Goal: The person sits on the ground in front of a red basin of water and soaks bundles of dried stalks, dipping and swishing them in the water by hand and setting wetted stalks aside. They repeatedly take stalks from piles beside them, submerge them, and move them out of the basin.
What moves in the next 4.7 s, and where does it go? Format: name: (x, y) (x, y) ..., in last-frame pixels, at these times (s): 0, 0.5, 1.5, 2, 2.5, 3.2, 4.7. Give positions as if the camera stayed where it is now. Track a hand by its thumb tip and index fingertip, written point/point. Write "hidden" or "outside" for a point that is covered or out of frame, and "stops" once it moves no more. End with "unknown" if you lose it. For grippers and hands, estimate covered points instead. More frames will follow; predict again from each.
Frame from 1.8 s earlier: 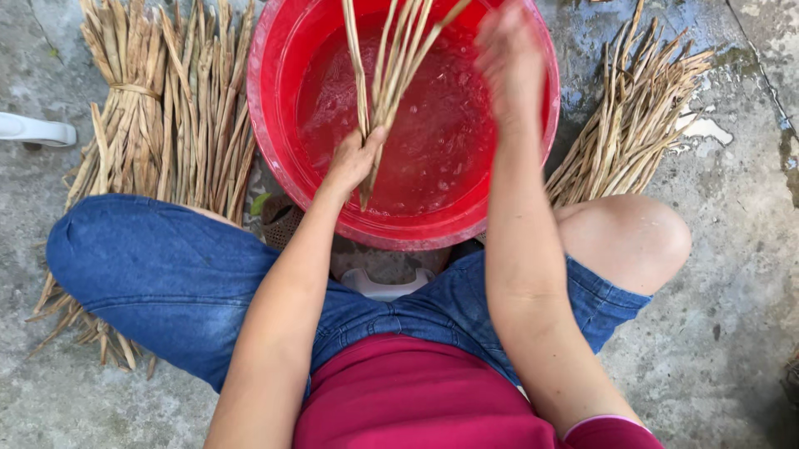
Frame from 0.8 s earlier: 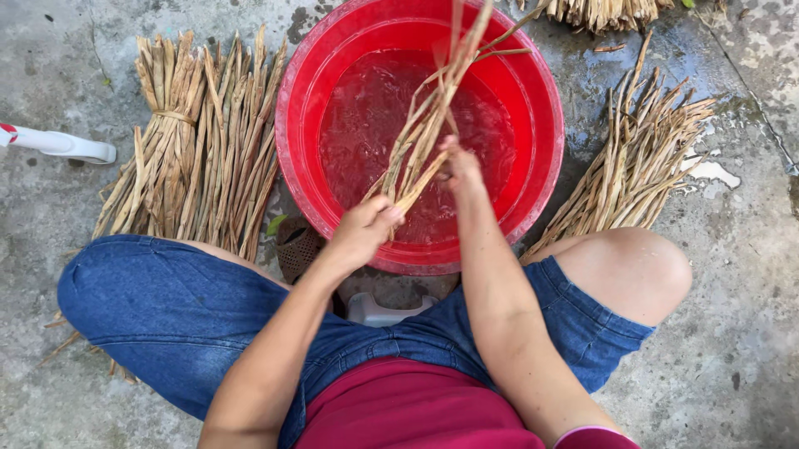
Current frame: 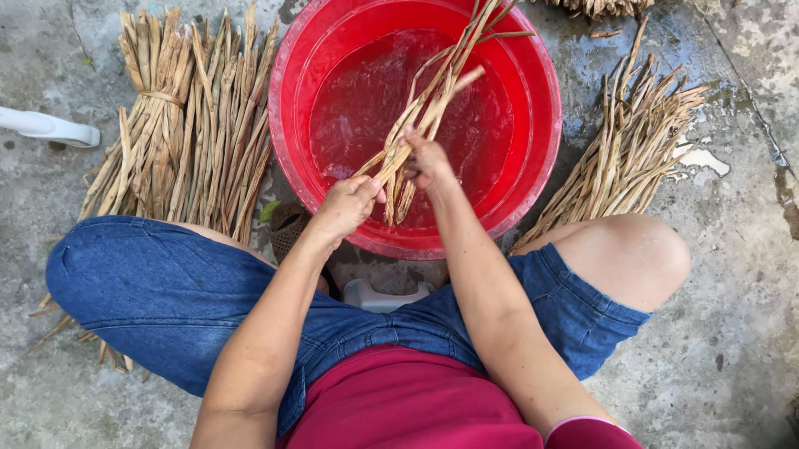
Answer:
bunch of dried stalks: (424, 115) (412, 118) (414, 115) (316, 99) (324, 119) (338, 113) (304, 121)
left hand: (377, 180)/(381, 199) (241, 120)/(260, 119) (368, 166)/(363, 180) (297, 170)/(303, 187) (340, 155)/(343, 153) (344, 159)/(350, 153) (326, 147)/(324, 150)
right hand: (410, 127)/(404, 143) (440, 122)/(420, 123) (370, 147)/(365, 163) (473, 122)/(458, 130) (380, 182)/(385, 198) (380, 143)/(372, 154) (375, 189)/(377, 194)

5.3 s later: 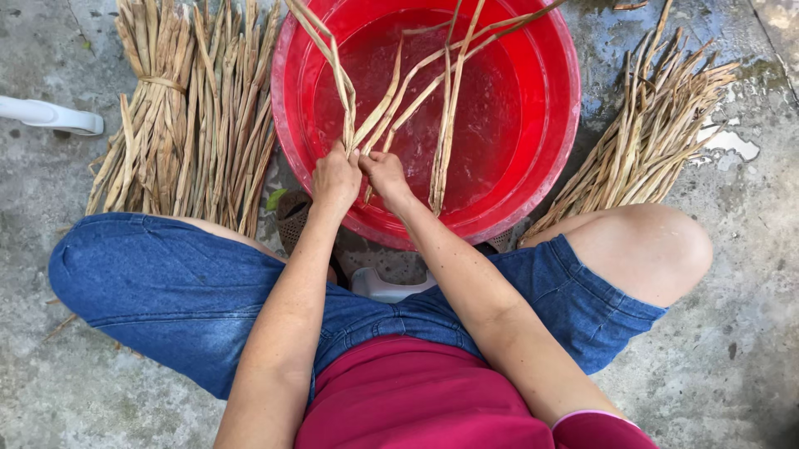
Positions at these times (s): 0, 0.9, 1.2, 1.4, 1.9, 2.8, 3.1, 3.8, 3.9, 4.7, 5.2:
bunch of dried stalks: (353, 112) (213, 90) (317, 103) (337, 110) (359, 110) (258, 85) (354, 109) (360, 117) (359, 118) (357, 116) (368, 106)
left hand: (356, 153)/(347, 151) (248, 128)/(258, 123) (337, 135)/(338, 141) (356, 145)/(357, 145) (365, 156)/(353, 154) (282, 121)/(288, 118) (373, 153)/(374, 145) (374, 162)/(372, 158) (374, 163)/(374, 159) (367, 160)/(361, 153) (374, 153)/(375, 149)
right hand: (358, 149)/(354, 159) (444, 110)/(433, 117) (384, 164)/(383, 169) (401, 163)/(400, 162) (373, 137)/(366, 147) (463, 145)/(462, 146) (437, 138)/(436, 140) (407, 135)/(410, 133) (403, 136)/(404, 134) (402, 148)/(406, 144) (439, 115)/(432, 119)

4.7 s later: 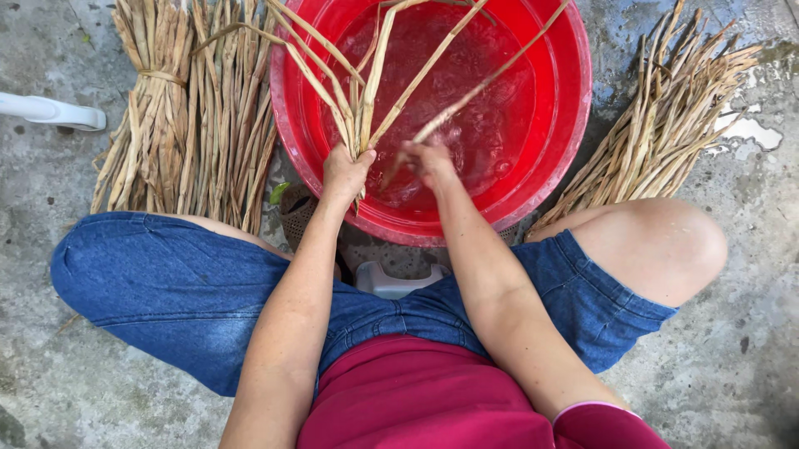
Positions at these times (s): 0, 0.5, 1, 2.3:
bunch of dried stalks: (360, 106) (371, 96) (273, 82) (376, 131)
left hand: (371, 152)/(364, 145) (377, 145)/(378, 141) (311, 114)/(316, 114) (369, 186)/(371, 182)
right hand: (407, 139)/(410, 134) (444, 105)/(437, 108) (380, 113)/(391, 83) (454, 96)/(444, 99)

